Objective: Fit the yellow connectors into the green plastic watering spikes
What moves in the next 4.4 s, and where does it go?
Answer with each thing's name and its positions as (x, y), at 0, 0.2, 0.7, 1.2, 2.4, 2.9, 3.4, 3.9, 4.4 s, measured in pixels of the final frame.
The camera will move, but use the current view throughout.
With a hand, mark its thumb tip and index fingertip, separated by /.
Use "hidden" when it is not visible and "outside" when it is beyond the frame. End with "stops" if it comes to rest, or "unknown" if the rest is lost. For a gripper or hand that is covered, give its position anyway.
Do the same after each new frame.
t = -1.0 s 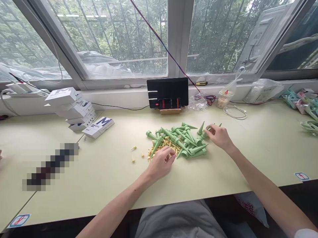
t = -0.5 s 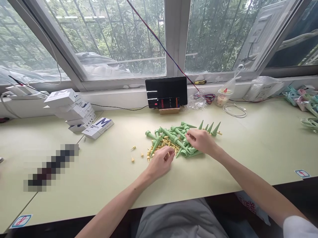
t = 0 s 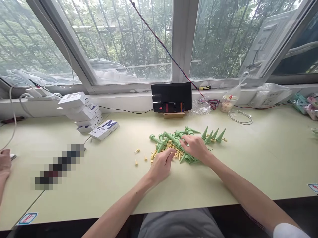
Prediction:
green plastic watering spike: hidden hidden hidden hidden (168, 152) (167, 154) (167, 153) (168, 147) (167, 144)
left hand: (173, 153)/(177, 154) (172, 152)/(176, 153) (175, 153)/(176, 153) (176, 155)/(177, 155) (169, 144)/(171, 154) (169, 144)/(173, 150) (171, 147)/(171, 147) (170, 147)/(167, 142) (169, 146)/(167, 142)
right hand: (181, 140)/(183, 142) (180, 143)/(182, 142) (179, 147)/(182, 144) (181, 147)/(180, 144) (173, 156)/(169, 155) (173, 159)/(168, 158) (172, 160)/(167, 159) (173, 158)/(167, 159) (173, 156)/(167, 153)

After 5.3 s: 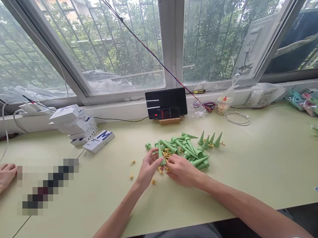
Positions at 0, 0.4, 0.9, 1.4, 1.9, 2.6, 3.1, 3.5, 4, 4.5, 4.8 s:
left hand: (163, 157)/(162, 151) (165, 158)/(163, 153) (165, 160)/(164, 154) (165, 158)/(163, 153) (158, 154)/(159, 147) (157, 153)/(157, 148) (158, 154)/(158, 148) (159, 154)/(160, 147) (160, 154)/(161, 148) (159, 154)/(159, 148) (161, 156)/(162, 149)
right hand: (169, 171)/(168, 171) (168, 169)/(167, 171) (170, 168)/(166, 172) (174, 167)/(167, 171) (177, 154)/(170, 152) (172, 163)/(174, 168) (171, 163)/(171, 164) (169, 164)/(170, 166) (171, 162)/(172, 166) (175, 152)/(174, 153) (174, 155)/(172, 157)

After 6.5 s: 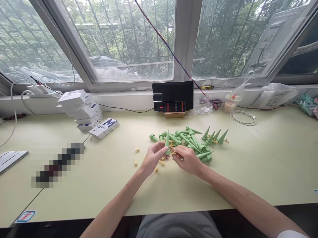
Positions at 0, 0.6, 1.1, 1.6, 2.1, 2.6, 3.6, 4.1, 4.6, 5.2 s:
small yellow connector: (174, 153) (180, 149) (174, 148) stops
right hand: (176, 153)/(172, 155) (179, 151)/(176, 150) (179, 150)/(173, 149) (176, 152)/(172, 151) (176, 153)/(171, 152) (175, 153)/(173, 154) (175, 149)/(175, 154) (176, 150)/(172, 145) (176, 150)/(174, 150) (176, 150)/(174, 152)

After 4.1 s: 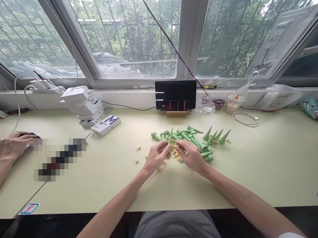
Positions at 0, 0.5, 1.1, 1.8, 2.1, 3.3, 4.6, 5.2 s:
right hand: (178, 148)/(174, 144) (177, 148)/(175, 149) (177, 148)/(175, 151) (177, 150)/(174, 148) (177, 150)/(175, 151) (177, 148)/(175, 148) (179, 147)/(180, 154) (175, 150)/(175, 149)

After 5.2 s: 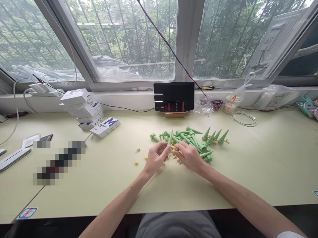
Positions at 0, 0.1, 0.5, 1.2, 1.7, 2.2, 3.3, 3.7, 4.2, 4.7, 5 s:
green plastic watering spike: (170, 141) (170, 141) (172, 143) (175, 144) (174, 144) (174, 148) (173, 157) (173, 155) (174, 150) (174, 149) (173, 152)
left hand: (171, 146)/(171, 147) (172, 146)/(171, 148) (173, 148)/(172, 149) (174, 151)/(174, 146) (175, 152)/(175, 148) (175, 154)/(175, 149) (173, 151)/(173, 148) (173, 152)/(173, 147) (172, 154)/(174, 150) (169, 146)/(170, 149) (171, 146)/(173, 152)
right hand: (174, 151)/(174, 150) (174, 151)/(174, 151) (175, 151)/(178, 157) (178, 147)/(180, 157) (178, 147)/(183, 156) (178, 148)/(182, 158) (177, 149)/(182, 159) (178, 148)/(181, 158) (178, 147)/(180, 157) (180, 147)/(183, 157) (178, 150)/(182, 159)

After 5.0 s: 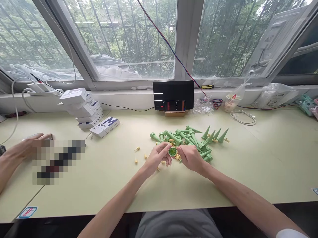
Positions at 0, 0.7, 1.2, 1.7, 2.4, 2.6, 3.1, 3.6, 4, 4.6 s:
left hand: (171, 145)/(173, 150) (174, 152)/(172, 142) (174, 153)/(176, 148) (172, 146)/(174, 153) (175, 154)/(174, 148) (174, 154)/(175, 147) (170, 144)/(173, 148) (173, 148)/(173, 149) (175, 153)/(172, 146) (174, 154)/(176, 153)

